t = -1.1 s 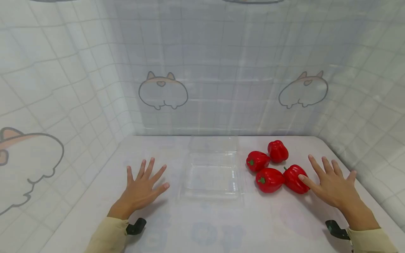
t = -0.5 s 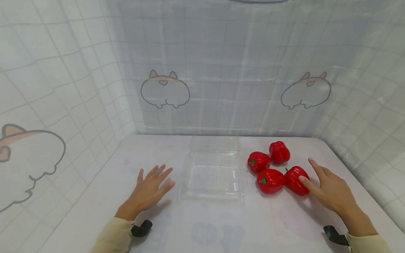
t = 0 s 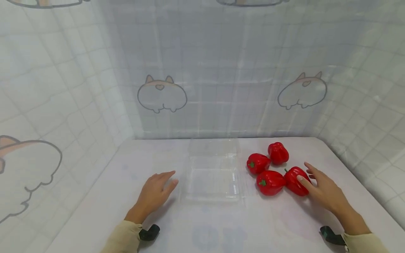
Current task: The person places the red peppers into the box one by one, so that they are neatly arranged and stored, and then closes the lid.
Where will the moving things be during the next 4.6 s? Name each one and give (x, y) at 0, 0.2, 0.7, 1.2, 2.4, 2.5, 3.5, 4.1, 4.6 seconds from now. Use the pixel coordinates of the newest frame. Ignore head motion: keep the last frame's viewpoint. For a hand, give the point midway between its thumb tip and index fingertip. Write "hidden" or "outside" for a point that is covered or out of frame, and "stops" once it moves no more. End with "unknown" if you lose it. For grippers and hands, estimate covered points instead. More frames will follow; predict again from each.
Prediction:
red bell pepper: (297, 181) (297, 181) (297, 180) (298, 180) (299, 179) (298, 179) (297, 174) (295, 165) (284, 156)
left hand: (169, 178) (172, 178) (174, 175) (176, 175) (180, 175) stops
right hand: (298, 173) (297, 173) (296, 175) (296, 177) (301, 175) (301, 175) (302, 169) (298, 160) (287, 151)

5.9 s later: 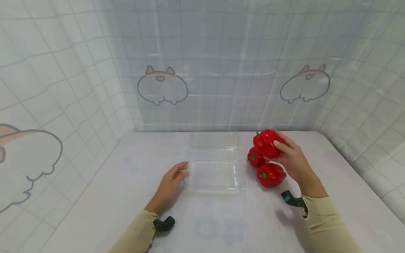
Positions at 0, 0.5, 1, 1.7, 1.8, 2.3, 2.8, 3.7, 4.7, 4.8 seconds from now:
red bell pepper: (268, 144) (262, 142) (256, 143) (244, 148) (243, 149) (235, 149) (228, 152) (217, 156) (206, 163) (206, 163)
right hand: (270, 136) (262, 135) (255, 137) (242, 141) (241, 141) (233, 143) (225, 146) (214, 154) (203, 162) (202, 161)

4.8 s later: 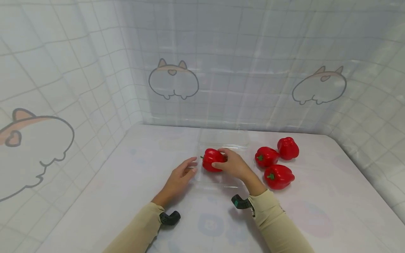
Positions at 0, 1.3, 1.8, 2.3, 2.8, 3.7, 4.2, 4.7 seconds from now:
right hand: (210, 159) (209, 159) (214, 156) (230, 159) (259, 156) (277, 163) (276, 168) (275, 171)

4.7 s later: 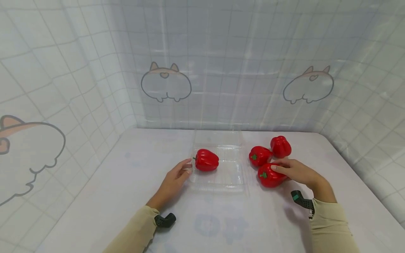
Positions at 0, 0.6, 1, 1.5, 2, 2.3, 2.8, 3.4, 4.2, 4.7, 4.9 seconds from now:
red bell pepper: (272, 175) (273, 176) (273, 176) (273, 172) (272, 165) (273, 161) (272, 158) (271, 155) (265, 155) (262, 154) (261, 153)
right hand: (268, 169) (268, 170) (269, 170) (271, 167) (273, 162) (274, 157) (274, 155) (273, 150) (267, 149) (264, 148) (262, 148)

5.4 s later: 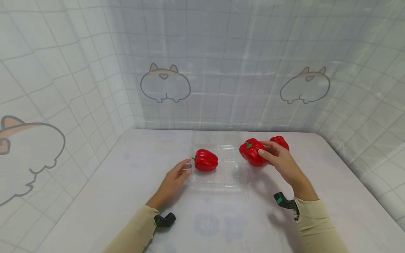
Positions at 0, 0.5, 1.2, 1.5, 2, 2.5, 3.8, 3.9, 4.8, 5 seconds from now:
red bell pepper: (254, 153) (249, 153) (242, 154) (240, 154) (236, 154) (235, 155) (230, 158) stops
right hand: (255, 149) (249, 150) (242, 150) (239, 150) (235, 151) (231, 152) (221, 157) stops

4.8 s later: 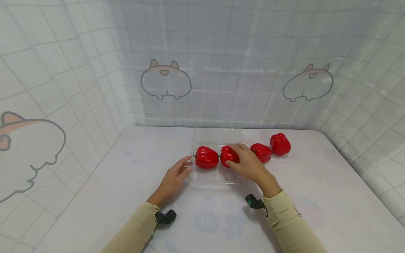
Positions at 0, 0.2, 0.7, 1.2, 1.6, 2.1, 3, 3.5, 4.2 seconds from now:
right hand: (222, 156) (222, 157) (222, 157) (222, 158) (222, 158) (224, 158) (230, 153) (247, 144) (277, 138)

